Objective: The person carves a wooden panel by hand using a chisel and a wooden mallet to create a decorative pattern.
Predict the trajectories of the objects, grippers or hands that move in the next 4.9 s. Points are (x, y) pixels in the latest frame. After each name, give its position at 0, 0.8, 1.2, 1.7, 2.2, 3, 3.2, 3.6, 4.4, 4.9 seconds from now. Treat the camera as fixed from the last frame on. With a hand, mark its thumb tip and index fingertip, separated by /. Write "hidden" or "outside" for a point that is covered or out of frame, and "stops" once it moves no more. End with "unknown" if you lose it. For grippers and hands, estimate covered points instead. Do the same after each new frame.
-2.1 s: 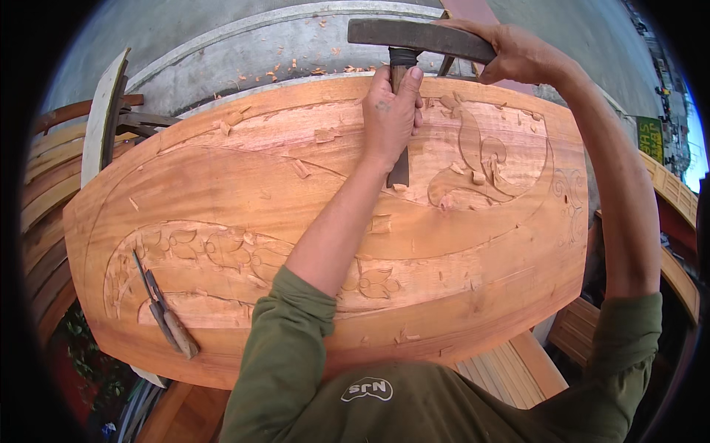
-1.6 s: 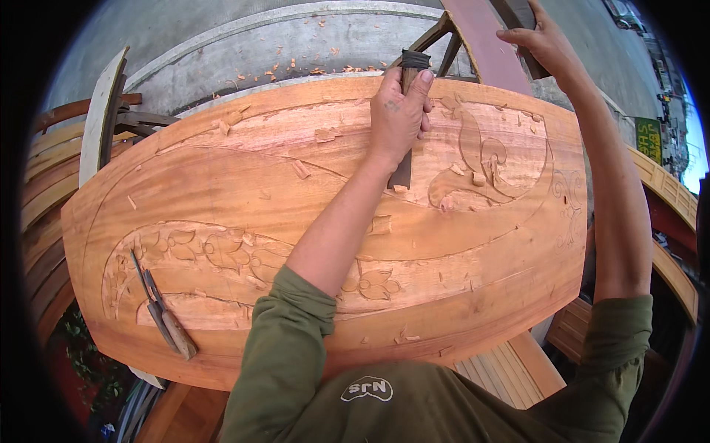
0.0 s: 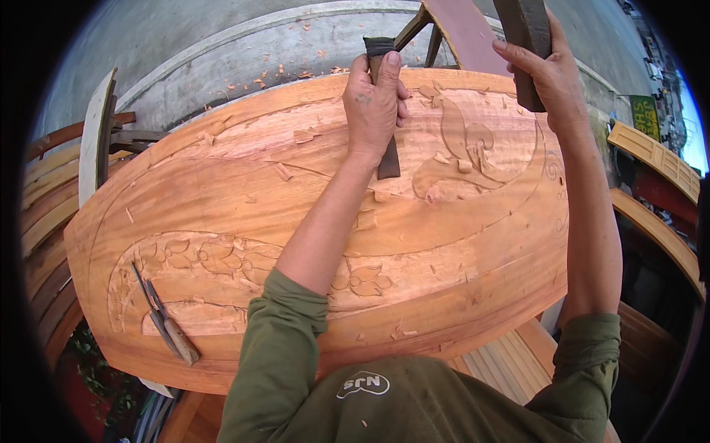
wide flat chisel with black-wrapped handle: (384, 111) (397, 124) (402, 129) (340, 103) (347, 224) (291, 326) (294, 334) (290, 326) stops
dark wooden block mallet: (525, 33) (480, 31) (435, 54) (522, 139) (543, 214) (537, 203) stops
left hand: (396, 54)/(395, 71) (422, 73)/(418, 86) (430, 77)/(425, 91) (355, 33)/(372, 56) (376, 220)/(379, 192) (328, 308)/(310, 293) (331, 311)/(308, 304) (335, 307)/(306, 295) (341, 316)/(321, 295) (327, 310)/(303, 293)
right hand: (492, 50)/(520, 13) (476, 63)/(480, 8) (483, 95)/(462, 33) (499, 182)/(520, 146) (519, 233)/(530, 213) (513, 219)/(528, 198) (516, 218)/(531, 195) (518, 216)/(532, 200) (524, 214)/(533, 204) (519, 212)/(530, 199)

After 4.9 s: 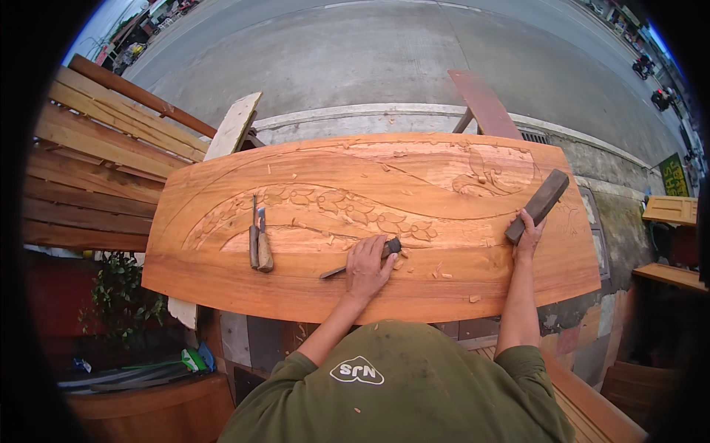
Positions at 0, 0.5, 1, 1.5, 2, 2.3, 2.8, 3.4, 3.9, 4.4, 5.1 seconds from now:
wide flat chisel with black-wrapped handle: (363, 260) (366, 259) (364, 258) (363, 258) (363, 260) (364, 260) (366, 261) (370, 263) (371, 257) (362, 176) (348, 145)
dark wooden block mallet: (539, 206) (540, 207) (538, 204) (538, 204) (539, 205) (541, 206) (541, 208) (544, 209) (541, 210) (542, 211) (439, 85)
left hand: (393, 256)/(382, 236) (403, 257)/(388, 236) (401, 254)/(386, 233) (400, 254)/(385, 234) (400, 259)/(387, 239) (401, 260)/(388, 240) (401, 261)/(390, 240) (400, 265)/(395, 239) (396, 249)/(388, 232) (349, 148)/(353, 153) (326, 122)/(333, 130)
right hand: (523, 210)/(533, 207) (526, 209)/(533, 208) (525, 207)/(533, 205) (524, 208)/(534, 204) (525, 210)/(534, 206) (526, 209)/(534, 206) (527, 211)/(536, 207) (532, 212)/(538, 211) (528, 216)/(536, 213) (528, 220)/(536, 213) (434, 118)/(444, 99)

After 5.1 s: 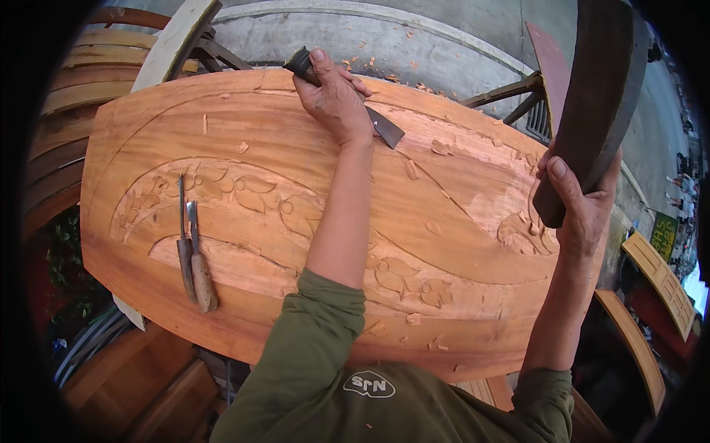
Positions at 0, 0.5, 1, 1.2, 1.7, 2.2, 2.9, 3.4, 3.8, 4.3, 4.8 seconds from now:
wide flat chisel with black-wrapped handle: (348, 102) (351, 102) (360, 105) (354, 109) (367, 108) (379, 112) (377, 118) (384, 118) (353, 93) (358, 85) (367, 90)
dark wooden block mallet: (593, 105) (302, 21) (296, 50) (295, 61) (276, 46) (177, 21) (298, 43) outside outside (463, 3) (354, 13)
left hand: (312, 49)/(325, 62) (330, 54)/(328, 68) (340, 61)/(338, 72) (334, 64)/(330, 74) (346, 68)/(342, 77) (362, 73)/(354, 80) (359, 77)/(354, 86) (371, 78)/(366, 86) (304, 50)/(330, 51) (335, 29)/(343, 45) (352, 37)/(351, 51)
right hand: (553, 158)/(581, 128) outside outside (347, 18)/(294, 20) (338, 2)/(291, 14) outside outside (356, 3)/outside (433, 22)/outside (419, 6)/outside (440, 3)/outside

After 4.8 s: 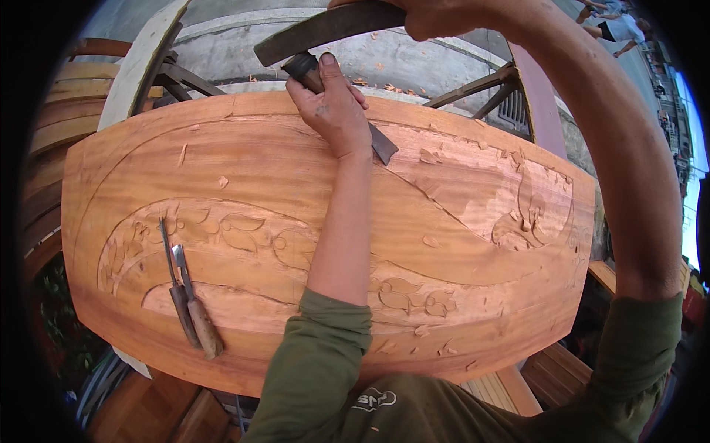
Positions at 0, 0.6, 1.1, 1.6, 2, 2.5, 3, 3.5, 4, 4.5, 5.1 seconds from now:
wide flat chisel with black-wrapped handle: (345, 110) (354, 111) (347, 115) (365, 116) (365, 118) (394, 111) (335, 111) (342, 116) (340, 113) (349, 116) (348, 123)
dark wooden block mallet: (327, 27) (308, 33) (292, 39) (313, 28) (315, 22) outside (355, 9) (321, 22) (291, 38) (285, 52) (278, 71)
left hand: (326, 53)/(323, 68) (340, 55)/(337, 67) (336, 65)/(334, 78) (353, 66)/(351, 78) (348, 65)/(350, 77) (348, 50)/(387, 49) (301, 58)/(314, 67) (318, 62)/(322, 73) (326, 59)/(321, 71) (330, 67)/(325, 77) (327, 72)/(319, 83)
right hand: (422, 11)/outside outside (396, 23)/(323, 23) outside outside (401, 10)/outside outside outside outside outside (348, 22)/(275, 37)

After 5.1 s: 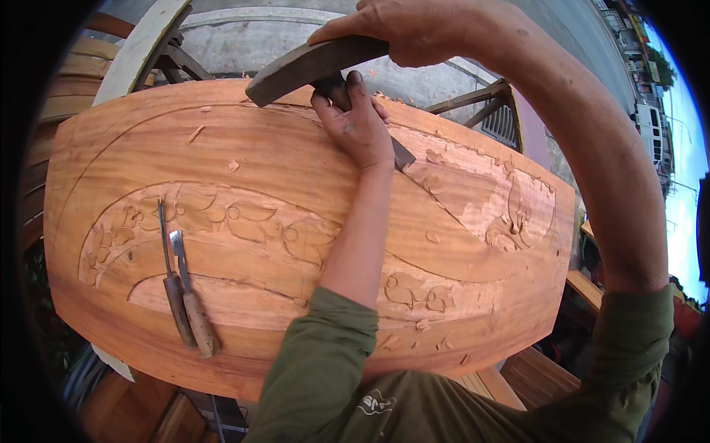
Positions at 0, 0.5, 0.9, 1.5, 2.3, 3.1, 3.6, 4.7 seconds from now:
wide flat chisel with black-wrapped handle: (367, 122) (373, 124) (379, 128) (379, 138) (382, 137) (532, 256) (419, 224) (282, 252)
dark wooden block mallet: (316, 62) (314, 28) (321, 51) (329, 80) (326, 18) (548, 250) (540, 279) (539, 274)
left hand: (355, 71)/(342, 81) (365, 77)/(350, 85) (372, 81)/(357, 90) (367, 92)/(358, 102) (365, 92)/(361, 102) (552, 261)/(568, 240) (440, 215)/(445, 203) (335, 225)/(308, 205)
right hand: (391, 29)/(317, 28) (392, 14)/outside (398, 5)/outside (405, 42)/(339, 27) (418, 32)/outside (530, 261)/(546, 248) (522, 290)/(534, 276) (523, 284)/(532, 271)

